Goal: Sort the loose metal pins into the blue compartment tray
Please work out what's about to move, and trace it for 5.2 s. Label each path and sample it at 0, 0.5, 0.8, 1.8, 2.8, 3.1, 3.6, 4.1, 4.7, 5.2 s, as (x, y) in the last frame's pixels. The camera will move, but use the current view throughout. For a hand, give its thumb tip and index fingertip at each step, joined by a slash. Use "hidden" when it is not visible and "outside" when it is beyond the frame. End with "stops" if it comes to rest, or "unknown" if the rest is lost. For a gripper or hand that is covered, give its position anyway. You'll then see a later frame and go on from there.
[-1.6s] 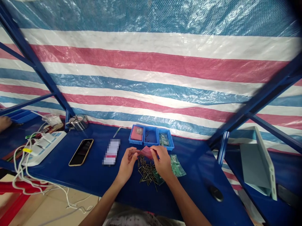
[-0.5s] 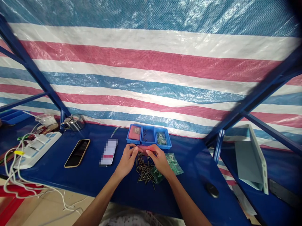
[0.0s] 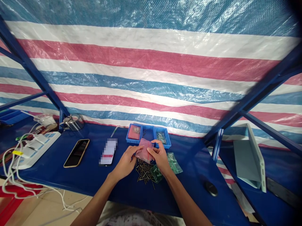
pink plastic bag of small parts: (144, 151) (144, 156) (138, 143) (127, 126) (141, 150) (145, 141) (137, 132) stops
left hand: (135, 156)/(144, 147) (137, 154)/(144, 152) (138, 142)/(137, 144) (126, 125)/(127, 125) (144, 145)/(143, 144) (143, 146)/(143, 143) (135, 135)/(133, 131) (134, 133)/(133, 132) (138, 134)/(140, 130) unknown
right hand: (149, 148)/(151, 144) (148, 149)/(146, 150) (149, 146)/(146, 151) (152, 145)/(149, 149) (148, 148)/(148, 147) (150, 147)/(152, 148) (149, 148)/(148, 148) stops

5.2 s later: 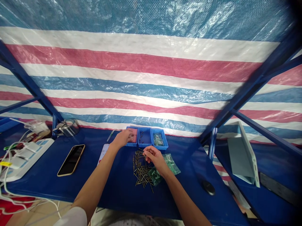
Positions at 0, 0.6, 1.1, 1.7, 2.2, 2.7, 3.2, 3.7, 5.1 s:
right hand: (145, 151)/(145, 152) (144, 153)/(146, 152) (144, 153)/(146, 151) (145, 152)/(146, 151) (148, 148)/(147, 150) (155, 146)/(154, 148) (164, 158)/(166, 153) (155, 165)/(159, 153) (144, 174)/(145, 160)

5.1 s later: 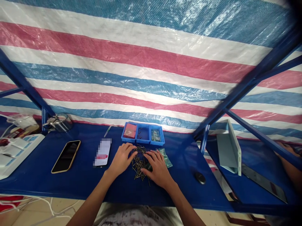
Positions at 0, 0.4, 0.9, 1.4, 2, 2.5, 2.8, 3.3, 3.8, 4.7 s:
pile of loose metal pins: (139, 163) (140, 164) (139, 155) (141, 158) stops
left hand: (136, 152)/(137, 148) (143, 178)/(141, 152) (143, 159)/(142, 148) (139, 152)/(140, 151) (140, 153)/(140, 149) stops
right hand: (143, 168)/(143, 156) (141, 169)/(142, 153) (141, 154)/(142, 151) (142, 148)/(140, 150) (145, 148)/(140, 145) (145, 148)/(140, 146) (148, 145)/(142, 144) (148, 144)/(148, 146) (149, 144)/(146, 145) (147, 145)/(144, 146)

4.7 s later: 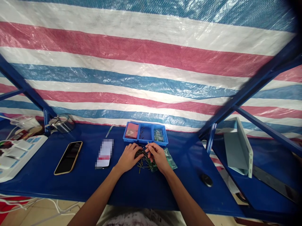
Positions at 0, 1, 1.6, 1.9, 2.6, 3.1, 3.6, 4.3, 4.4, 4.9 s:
single metal pin: (148, 144) (144, 132) stops
left hand: (143, 154)/(143, 150) (143, 154)/(143, 150) (143, 154)/(143, 150) (143, 154)/(143, 150) (140, 150)/(138, 137) (142, 152)/(141, 140) (142, 153)/(142, 142) (142, 152)/(143, 144) (142, 152)/(143, 145) (142, 153)/(143, 149)
right hand: (149, 146)/(146, 146) (147, 148)/(147, 148) (152, 143)/(151, 145) (153, 143)/(150, 141) (156, 143)/(153, 143) (158, 142)/(154, 139) (158, 141)/(155, 139) (156, 141)/(154, 140) (156, 142)/(154, 141) (150, 144)/(148, 145)

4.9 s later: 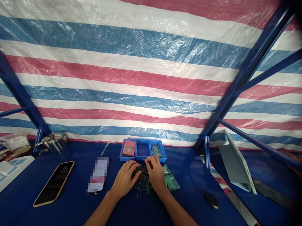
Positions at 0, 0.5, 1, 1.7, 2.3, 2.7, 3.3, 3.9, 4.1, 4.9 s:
left hand: (140, 171)/(141, 166) (143, 167)/(146, 168) stops
right hand: (148, 160)/(146, 162) (152, 155)/(150, 154) (149, 155)/(149, 158) (153, 156)/(147, 155) (150, 158)/(149, 161) (153, 158)/(148, 157) (152, 157)/(152, 161) (147, 159)/(149, 161) (148, 158)/(147, 161) (148, 156)/(148, 165)

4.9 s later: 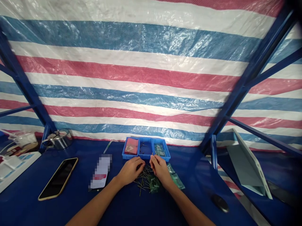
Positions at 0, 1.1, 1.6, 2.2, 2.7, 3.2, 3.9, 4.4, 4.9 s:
right hand: (151, 155)/(151, 164) (152, 154)/(151, 161) (150, 157)/(149, 157) (150, 167)/(151, 167) (152, 161)/(151, 162) (153, 156)/(149, 153) (151, 157)/(153, 159) (154, 153)/(151, 155) (154, 156)/(152, 157)

